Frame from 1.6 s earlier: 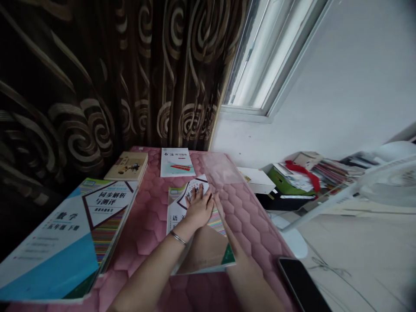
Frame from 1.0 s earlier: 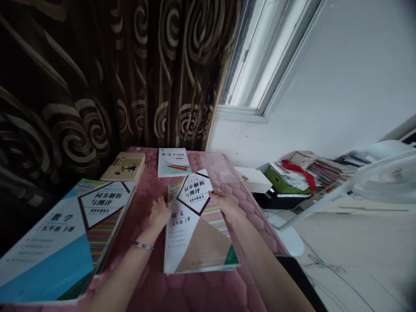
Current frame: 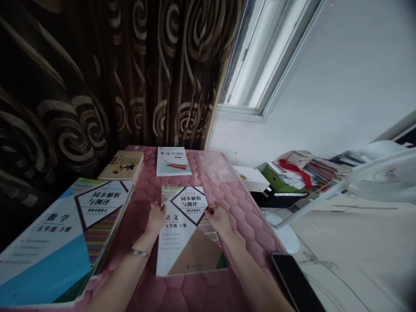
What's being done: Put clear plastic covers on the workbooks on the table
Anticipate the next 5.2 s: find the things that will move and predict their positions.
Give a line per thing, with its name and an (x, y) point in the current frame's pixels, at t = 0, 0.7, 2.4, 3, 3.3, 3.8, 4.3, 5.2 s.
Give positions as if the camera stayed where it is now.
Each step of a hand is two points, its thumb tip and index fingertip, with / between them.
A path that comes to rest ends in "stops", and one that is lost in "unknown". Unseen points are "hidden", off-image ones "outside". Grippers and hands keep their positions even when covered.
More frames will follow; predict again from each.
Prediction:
left hand: (164, 206)/(159, 202) (196, 220)/(200, 208) unknown
right hand: (207, 210)/(207, 211) (206, 205)/(205, 210) (206, 208)/(203, 210) (206, 209)/(205, 201) (206, 211)/(204, 201) (207, 213)/(208, 205) (204, 218)/(209, 226) unknown

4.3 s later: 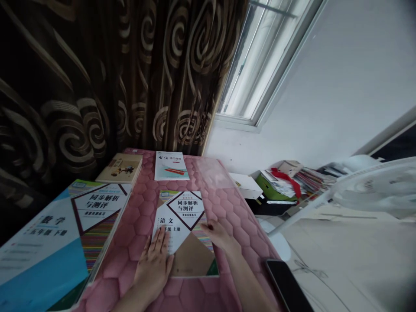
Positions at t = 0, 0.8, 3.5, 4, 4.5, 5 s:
clear plastic book cover: (190, 231) hidden (185, 195) (187, 198) (187, 198) (189, 195)
left hand: (168, 253)/(168, 232) (144, 221)/(155, 221) (169, 260)/(173, 243) (164, 249)/(173, 239) (179, 268)/(184, 260) (178, 260)/(185, 248)

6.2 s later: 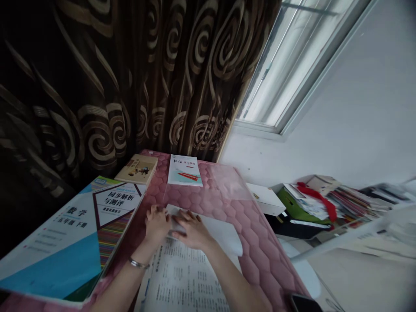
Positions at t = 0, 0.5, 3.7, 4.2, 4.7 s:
clear plastic book cover: (200, 212) (202, 212) (195, 196) stops
left hand: (167, 216)/(168, 215) (170, 199)/(171, 200) (169, 208)/(166, 206) stops
right hand: (172, 235)/(173, 218) (168, 240)/(173, 215) (231, 214)/(232, 222) (231, 214)/(235, 221) (231, 217)/(233, 218)

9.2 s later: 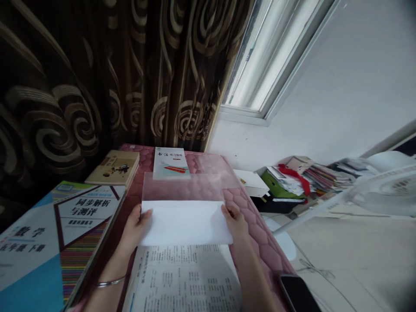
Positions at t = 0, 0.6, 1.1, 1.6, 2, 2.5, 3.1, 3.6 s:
clear plastic book cover: (183, 191) (183, 194) (180, 201) (179, 202) (181, 201) stops
left hand: (152, 210)/(150, 210) (150, 212)/(148, 203) (149, 214)/(146, 209) (148, 215)/(145, 210) (145, 214)/(139, 218) (144, 216)/(141, 226) stops

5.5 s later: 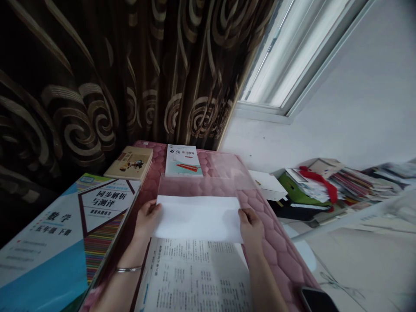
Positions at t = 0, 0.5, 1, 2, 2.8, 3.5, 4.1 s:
left hand: (162, 205)/(159, 202) (159, 206)/(159, 210) (160, 207)/(159, 214) (160, 206)/(160, 212) (160, 205)/(161, 212) (158, 206)/(155, 210) (159, 209)/(157, 219)
right hand: (241, 210)/(240, 216) (233, 212)/(232, 217) (233, 214)/(232, 221) (233, 207)/(233, 214) (233, 207)/(232, 213) (231, 211)/(230, 221) (231, 212)/(230, 221)

